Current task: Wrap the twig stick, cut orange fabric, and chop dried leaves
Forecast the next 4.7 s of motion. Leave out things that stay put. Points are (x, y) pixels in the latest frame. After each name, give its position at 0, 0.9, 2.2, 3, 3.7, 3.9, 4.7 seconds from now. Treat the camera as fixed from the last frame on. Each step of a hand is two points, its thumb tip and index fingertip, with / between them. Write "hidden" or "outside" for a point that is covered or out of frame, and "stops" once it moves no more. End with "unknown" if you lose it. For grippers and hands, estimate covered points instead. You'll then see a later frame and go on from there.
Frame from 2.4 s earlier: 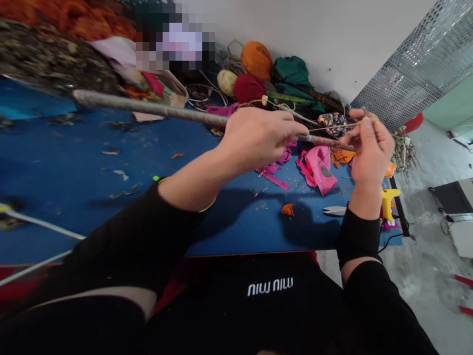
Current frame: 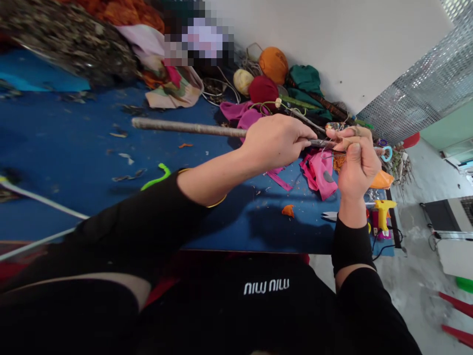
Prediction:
wrapped twig stick with blue loop: (290, 140) (290, 140) (298, 126) (304, 134) (295, 139) (289, 141) (292, 143)
thin twine strand: (341, 142) (335, 138) (340, 144) (330, 140) (344, 145) (346, 143) (338, 139)
left hand: (307, 140)/(315, 141) (309, 147)/(321, 148) (298, 126)/(314, 126) (308, 135)/(321, 133) (306, 136)/(318, 137) (306, 141)/(315, 145) (306, 150)/(323, 147)
right hand: (356, 145)/(332, 147) (341, 137)/(324, 146) (356, 141)/(357, 147) (348, 146)/(333, 162) (371, 148)/(347, 156) (368, 142)/(344, 150) (344, 135)/(329, 147)

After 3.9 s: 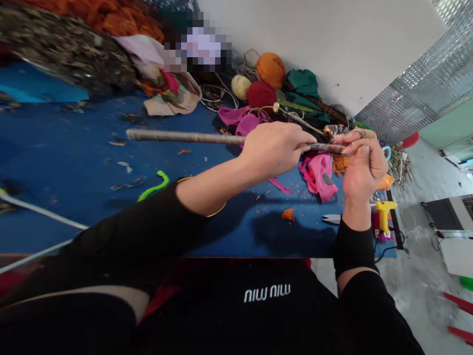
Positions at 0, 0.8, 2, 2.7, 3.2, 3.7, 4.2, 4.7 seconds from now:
wrapped twig stick with blue loop: (288, 145) (291, 147) (295, 132) (301, 135) (300, 142) (293, 143) (288, 147) (286, 146)
thin twine strand: (344, 146) (336, 142) (336, 147) (330, 144) (330, 155) (346, 151) (341, 146) (335, 139)
left hand: (305, 145)/(314, 148) (305, 154)/(322, 151) (299, 131)/(313, 132) (310, 135)/(323, 133) (312, 142)/(324, 137) (309, 142)/(319, 141) (307, 150)/(318, 150) (307, 152)/(322, 150)
right hand: (366, 145)/(343, 153) (342, 138)/(328, 150) (346, 144)/(349, 151) (346, 159)/(326, 169) (346, 158)/(329, 171) (368, 150)/(342, 159) (354, 143)/(335, 151) (343, 138)/(332, 154)

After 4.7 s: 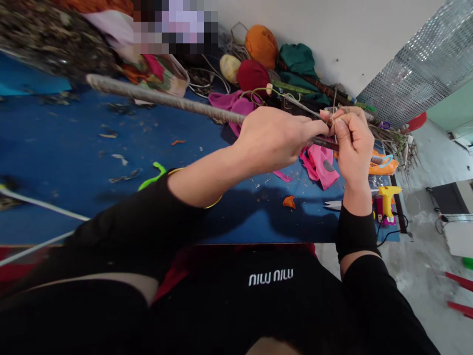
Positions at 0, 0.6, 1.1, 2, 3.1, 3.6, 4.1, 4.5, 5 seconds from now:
wrapped twig stick with blue loop: (281, 130) (271, 114) (272, 113) (291, 106) (266, 59) (295, 107) (294, 122) (287, 119) (281, 126)
thin twine strand: (333, 118) (341, 127) (345, 128) (337, 129) (325, 119) (321, 115) (327, 131) (331, 127) (339, 132)
left hand: (304, 135)/(321, 133) (289, 119)/(305, 121) (291, 112)/(299, 117) (294, 106)/(314, 103) (274, 64)/(296, 51) (299, 106)/(320, 101) (305, 119)/(319, 116) (300, 117)/(313, 116) (302, 125)/(311, 131)
right hand: (341, 116)/(331, 137) (377, 127)/(372, 147) (389, 130)/(387, 143) (359, 123)/(355, 123) (402, 119)/(390, 133) (322, 126)/(312, 137) (339, 138)/(323, 153) (364, 139)/(338, 149) (364, 140)/(338, 141)

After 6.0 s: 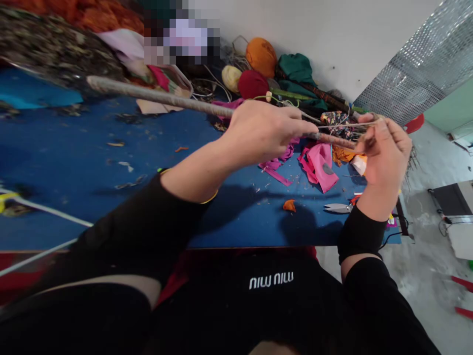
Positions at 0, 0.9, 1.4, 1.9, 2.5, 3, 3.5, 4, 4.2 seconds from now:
wrapped twig stick with blue loop: (275, 125) (294, 119) (290, 122) (285, 124) (288, 134) (288, 137) (271, 107) (293, 119) (296, 119)
thin twine strand: (344, 125) (319, 126) (320, 129) (333, 128) (337, 127) (332, 132) (345, 125) (317, 133) (312, 133)
left hand: (286, 131)/(311, 128) (297, 116)/(314, 112) (299, 121)/(313, 118) (298, 123)/(309, 122) (299, 133)/(310, 138) (297, 144)/(318, 143) (273, 104)/(290, 102) (292, 116)/(314, 115) (297, 118)/(318, 114)
right hand: (376, 117)/(362, 138) (316, 127)/(307, 127) (333, 139)/(313, 149) (352, 136)/(329, 148) (354, 125)/(332, 137) (337, 120)/(328, 140) (396, 125)/(391, 139) (345, 121)/(342, 125) (319, 130)/(312, 124)

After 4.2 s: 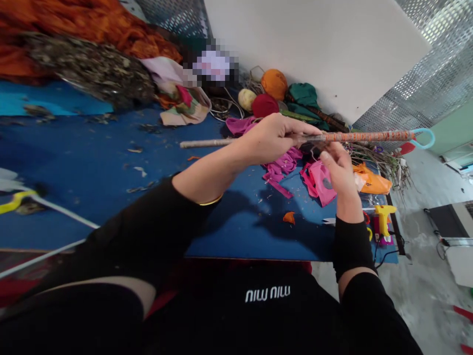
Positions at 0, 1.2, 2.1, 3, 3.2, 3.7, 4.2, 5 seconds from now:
wrapped twig stick with blue loop: (302, 139) (297, 142) (295, 153) (283, 130) (284, 140) (301, 137) (302, 145) (296, 145)
thin twine strand: (316, 152) (339, 150) (335, 149) (349, 150) (352, 149) (323, 144) (326, 153) (334, 152)
left hand: (303, 138)/(322, 135) (301, 141)/(316, 137) (300, 159)/(323, 157) (285, 130)/(302, 130) (289, 141)/(309, 144) (295, 137)/(320, 131) (307, 144)/(319, 141) (306, 144)/(317, 143)
right hand: (322, 150)/(316, 144) (356, 156)/(340, 166) (343, 141)/(331, 149) (391, 160)/(393, 163) (386, 152)/(388, 157) (315, 149)/(308, 154) (356, 152)/(334, 167) (355, 159)/(334, 163)

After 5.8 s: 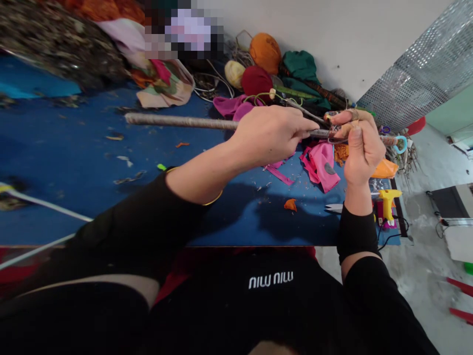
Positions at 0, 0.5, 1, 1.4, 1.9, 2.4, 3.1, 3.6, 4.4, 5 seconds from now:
wrapped twig stick with blue loop: (288, 130) (288, 131) (293, 140) (285, 127) (272, 103) (301, 118) (301, 125) (305, 118) (303, 121) (301, 128)
thin twine strand: (336, 129) (333, 131) (342, 141) (354, 141) (355, 131) (323, 129) (329, 134) (331, 127) (331, 137) (312, 156)
left hand: (303, 131)/(312, 134) (310, 139)/(322, 138) (301, 144)/(319, 148) (290, 126)/(307, 131) (279, 108)/(295, 109) (303, 119)/(322, 113) (310, 125)/(319, 124) (312, 124)/(318, 118) (313, 120)/(321, 121) (316, 128)/(316, 125)
right hand: (357, 128)/(335, 140) (340, 120)/(328, 141) (346, 119)/(335, 140) (391, 137)/(389, 141) (396, 152)/(398, 148) (328, 133)/(321, 119) (358, 134)/(336, 151) (349, 137)/(327, 150) (351, 158)/(331, 165) (362, 198)/(363, 191)

